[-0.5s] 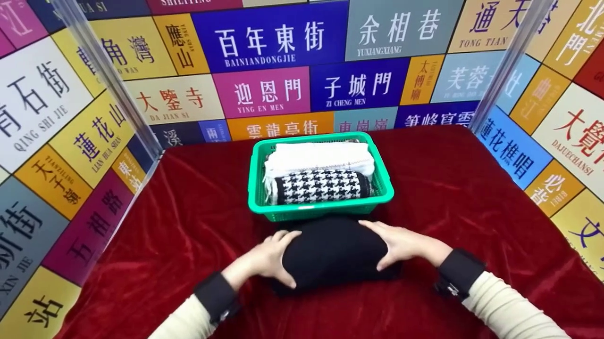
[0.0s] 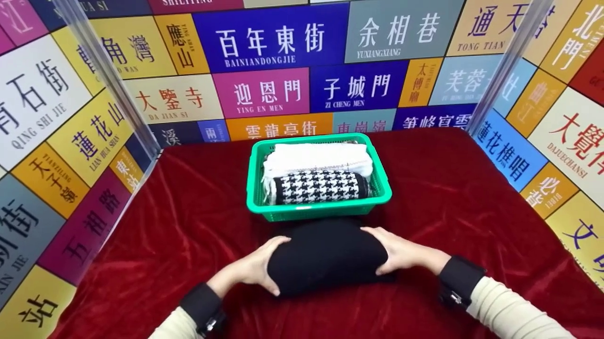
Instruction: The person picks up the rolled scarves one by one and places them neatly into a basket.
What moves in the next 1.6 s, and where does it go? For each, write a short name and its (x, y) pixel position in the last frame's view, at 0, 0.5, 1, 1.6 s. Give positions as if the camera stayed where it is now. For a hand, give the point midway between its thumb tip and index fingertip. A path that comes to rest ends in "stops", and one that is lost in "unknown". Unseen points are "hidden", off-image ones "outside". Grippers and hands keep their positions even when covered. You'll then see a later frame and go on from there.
rolled black scarf: (327, 257) (327, 249) (328, 220) (321, 145)
left hand: (291, 262) (290, 247) (276, 207) (264, 128)
right hand: (373, 247) (374, 236) (388, 197) (382, 126)

